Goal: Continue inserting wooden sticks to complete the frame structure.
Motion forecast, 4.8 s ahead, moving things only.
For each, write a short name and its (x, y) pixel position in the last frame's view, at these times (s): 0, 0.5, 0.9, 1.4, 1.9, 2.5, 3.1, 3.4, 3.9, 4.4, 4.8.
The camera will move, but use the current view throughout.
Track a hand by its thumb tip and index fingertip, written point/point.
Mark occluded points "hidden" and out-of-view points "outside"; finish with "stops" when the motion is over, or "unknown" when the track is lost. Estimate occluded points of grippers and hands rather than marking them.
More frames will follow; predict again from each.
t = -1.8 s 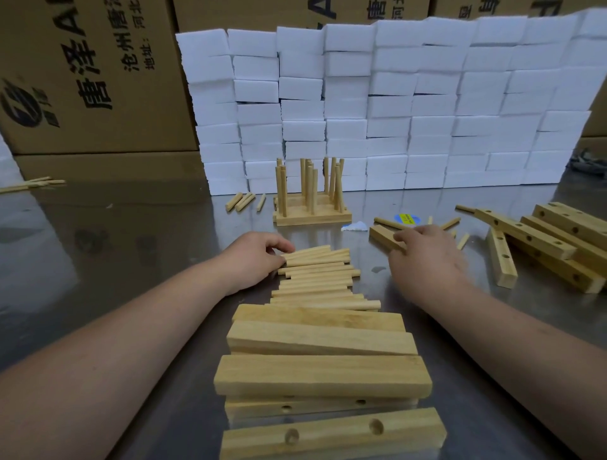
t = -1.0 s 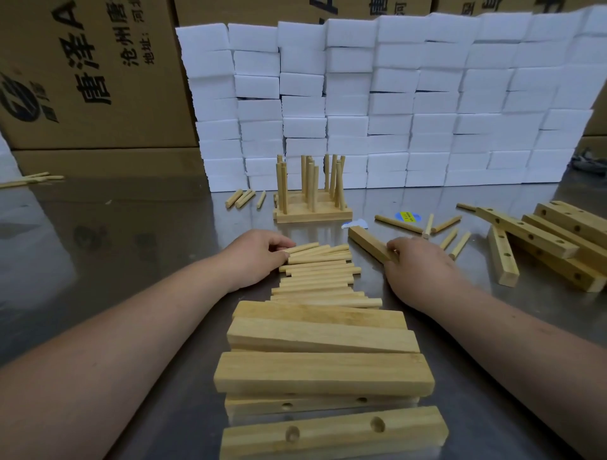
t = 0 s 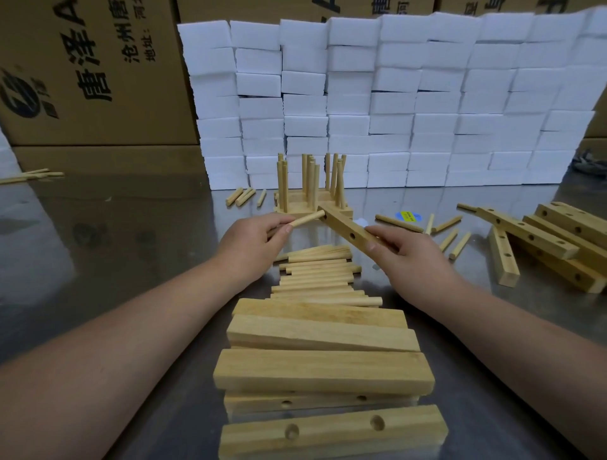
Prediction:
wooden bar with holes: (351, 231) (347, 219) (352, 230) (350, 231) (347, 223) (347, 221) (389, 223) (387, 222) (374, 220) (376, 218) (366, 221)
thin wooden dowel: (304, 220) (301, 212) (303, 213) (298, 219) (305, 212) (306, 206) (347, 187) (346, 185) (323, 188) (330, 185) (313, 187)
thin wooden dowel: (317, 251) (317, 251) (317, 251) (317, 251) (317, 251) (317, 251) (317, 251) (307, 249) (332, 218) (340, 218) (337, 221)
left hand: (286, 221)/(295, 214) (281, 216)/(290, 207) (284, 218)/(292, 209) (290, 222)/(299, 211) (291, 216)/(305, 210) (292, 201)/(305, 219) (286, 247)/(296, 251) (285, 250)/(292, 254) (306, 218)/(324, 209) (314, 217)/(334, 204) (321, 216)/(332, 209)
right hand: (364, 236)/(353, 223) (363, 228)/(347, 215) (365, 232)/(344, 229) (361, 236)/(341, 227) (358, 229)/(346, 218) (356, 231)/(344, 222) (394, 228)/(380, 230) (393, 227)/(377, 227) (383, 226)/(369, 209) (379, 225)/(364, 204) (369, 226)/(353, 202)

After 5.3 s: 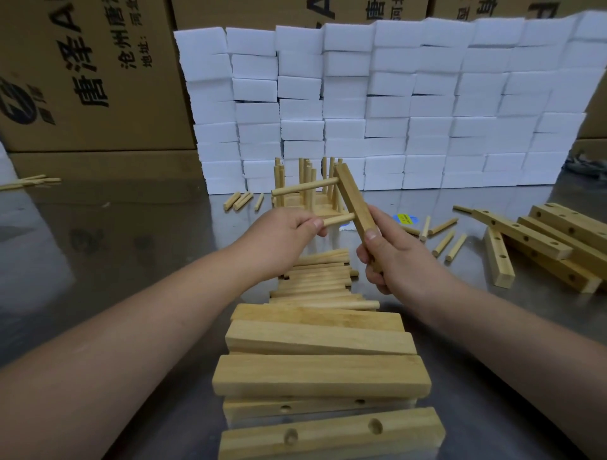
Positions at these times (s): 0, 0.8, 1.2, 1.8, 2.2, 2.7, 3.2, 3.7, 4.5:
wooden bar with holes: (358, 211) (368, 224) (365, 225) (371, 225) (367, 226) stops
thin wooden dowel: (305, 186) (321, 187) (316, 193) (323, 189) (318, 188) (315, 191) (309, 194) stops
thin wooden dowel: (335, 220) (330, 222) (333, 226) (331, 194) (312, 203) (323, 219) (337, 224) (335, 223) (333, 228)
left hand: (319, 212)/(328, 234) (327, 218)/(333, 216) (322, 220)/(322, 226) (317, 201)/(329, 192) (330, 209)/(329, 204) (325, 209)/(339, 206) (331, 222)/(345, 222) (331, 217)/(345, 217) (331, 225)/(339, 220)
right hand: (363, 223)/(348, 198) (374, 230)/(364, 216) (370, 229)/(353, 216) (374, 229)/(357, 231) (369, 227)/(352, 226) (368, 228)/(349, 225) (365, 232)/(343, 225) (364, 233)/(343, 214) (364, 230)/(341, 214)

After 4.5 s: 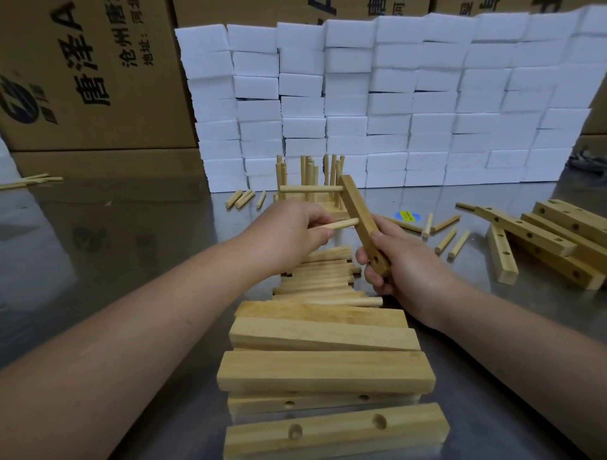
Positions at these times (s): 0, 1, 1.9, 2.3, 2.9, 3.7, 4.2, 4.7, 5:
wooden bar with holes: (365, 224) (360, 215) (390, 220) (397, 218) (390, 213) (391, 196) (398, 218) (339, 206) (303, 229)
thin wooden dowel: (311, 189) (304, 189) (350, 180) (362, 175) (349, 167) (351, 145) (449, 161) (383, 158) (341, 196)
thin wooden dowel: (336, 225) (340, 223) (351, 212) (361, 205) (350, 201) (347, 187) (388, 170) (334, 163) (304, 197)
thin wooden dowel: (325, 254) (325, 254) (326, 252) (355, 236) (365, 243) (363, 236) (336, 178) (291, 171) (267, 199)
left hand: (333, 222)/(341, 217) (333, 216)/(342, 232) (314, 248)/(314, 252) (339, 230)/(344, 238) (352, 234)/(361, 238) (356, 219)/(355, 244) (348, 208)/(335, 201) (299, 208)/(292, 194) (269, 229)/(263, 218)
right hand: (366, 227)/(343, 211) (366, 221)/(349, 205) (395, 224)/(378, 229) (398, 223)/(381, 230) (389, 215)/(373, 223) (387, 208)/(370, 217) (365, 221)/(364, 221) (368, 225)/(364, 230) (366, 229)/(360, 232)

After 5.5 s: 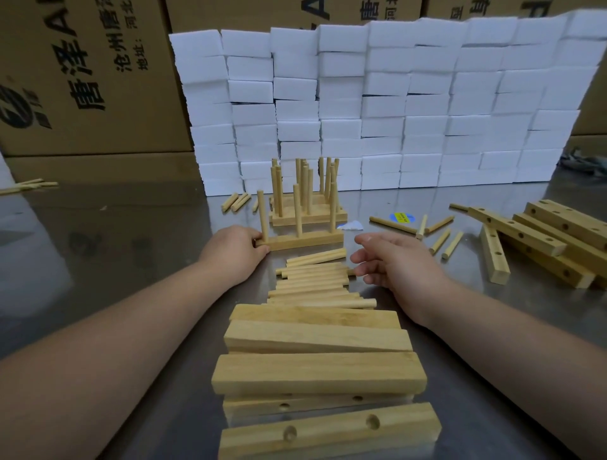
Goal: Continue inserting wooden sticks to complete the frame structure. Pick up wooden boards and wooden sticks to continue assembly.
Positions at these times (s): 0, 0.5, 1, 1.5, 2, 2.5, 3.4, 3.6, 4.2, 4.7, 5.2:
wooden bar with holes: (301, 241) (311, 231) (310, 225) stops
thin wooden dowel: (334, 207) (343, 201) (339, 195) stops
thin wooden dowel: (298, 211) (310, 202) (308, 196) stops
thin wooden dowel: (263, 215) (277, 205) (278, 200) stops
left hand: (266, 241)/(261, 245) (281, 231)/(270, 223) (282, 226)/(270, 218) (282, 222)/(267, 217) (282, 220)/(268, 214) (276, 218)/(266, 222) (282, 215)/(274, 215) (281, 215)/(274, 213) (288, 233)/(302, 240) (291, 249)/(304, 258) (292, 254)/(304, 254)
right hand: (358, 234)/(350, 239) (353, 237)/(346, 243) (352, 239)/(345, 245) (350, 242)/(343, 246) (350, 242)/(344, 247) (350, 243)/(343, 246) (349, 243)/(342, 245) (349, 244)/(342, 245) (349, 243)/(342, 253) (372, 229)/(364, 244) (298, 292)/(304, 292)

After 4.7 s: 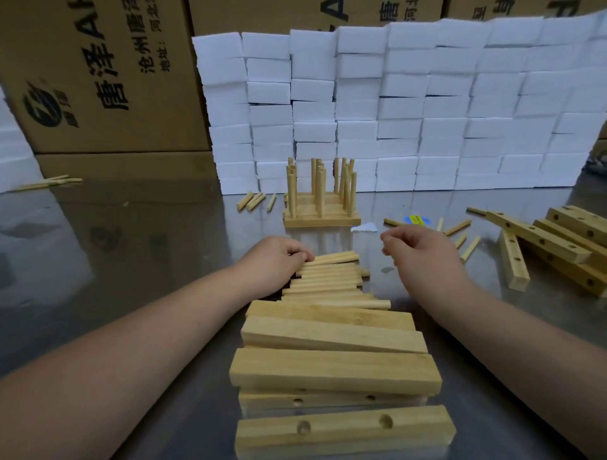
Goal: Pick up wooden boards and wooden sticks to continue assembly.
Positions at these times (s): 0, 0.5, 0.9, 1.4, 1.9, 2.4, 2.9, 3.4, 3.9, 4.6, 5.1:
wooden bar with holes: (330, 314) (330, 314) (326, 312) (321, 317) (327, 314) (328, 311) (331, 312) (332, 312) (343, 245) (387, 261) (382, 263)
thin wooden dowel: (331, 258) (323, 261) (321, 258) (320, 256) (319, 254) (317, 253) (317, 253) (317, 253) (315, 250) (326, 231) (327, 233)
left hand: (305, 248)/(317, 257) (305, 253)/(318, 254) (308, 253)/(314, 245) (308, 252)/(316, 246) (307, 252)/(315, 247) (305, 249)/(316, 246) (305, 250)/(316, 249) (306, 249)/(318, 249) (304, 249)/(311, 258) (306, 233)/(321, 219) (312, 237)/(323, 221)
right hand: (387, 231)/(378, 245) (314, 290)/(319, 290) (311, 331)/(305, 308) (308, 333)/(295, 309) (311, 310)/(317, 309) (310, 312)/(301, 300) (311, 296)/(317, 303) (309, 316)/(307, 308) (329, 243)/(325, 232) (375, 238)/(359, 231) (361, 249)/(353, 225)

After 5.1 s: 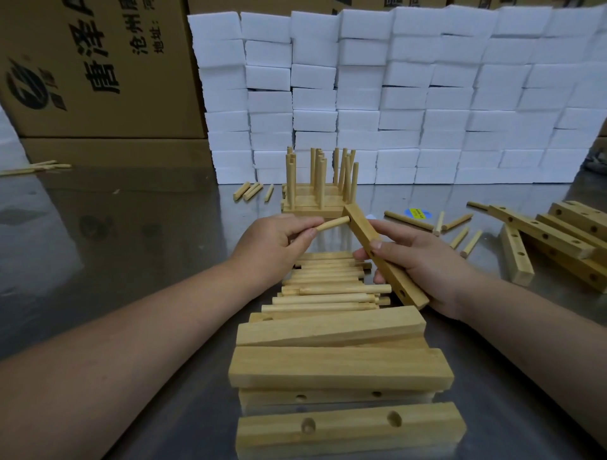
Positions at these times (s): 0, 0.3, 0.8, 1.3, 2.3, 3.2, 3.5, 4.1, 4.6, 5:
wooden bar with holes: (385, 256) (384, 256) (385, 257) (384, 253) (399, 239) (390, 233) (388, 234) (383, 229) (386, 242) (389, 243)
thin wooden dowel: (329, 224) (324, 226) (326, 222) (333, 217) (346, 195) (339, 189) (336, 189) (329, 184) (329, 198) (337, 202)
thin wooden dowel: (326, 255) (326, 255) (326, 255) (326, 255) (330, 247) (354, 223) (355, 226) (352, 224) (353, 233) (354, 234)
left hand: (313, 228)/(324, 212) (312, 227)/(322, 208) (318, 221)/(326, 216) (323, 207)/(331, 221) (314, 240)/(320, 239) (324, 211)/(338, 209) (340, 220)/(348, 220) (344, 217)/(341, 233) (342, 209)/(344, 226) (341, 226)/(347, 219)
right hand: (365, 241)/(356, 216) (363, 244)/(355, 217) (364, 244)/(357, 217) (366, 240)/(358, 212) (395, 230)/(376, 219) (388, 222)/(370, 210) (384, 221)/(364, 215) (377, 218)/(360, 202) (380, 228)/(363, 213) (385, 227)/(380, 209)

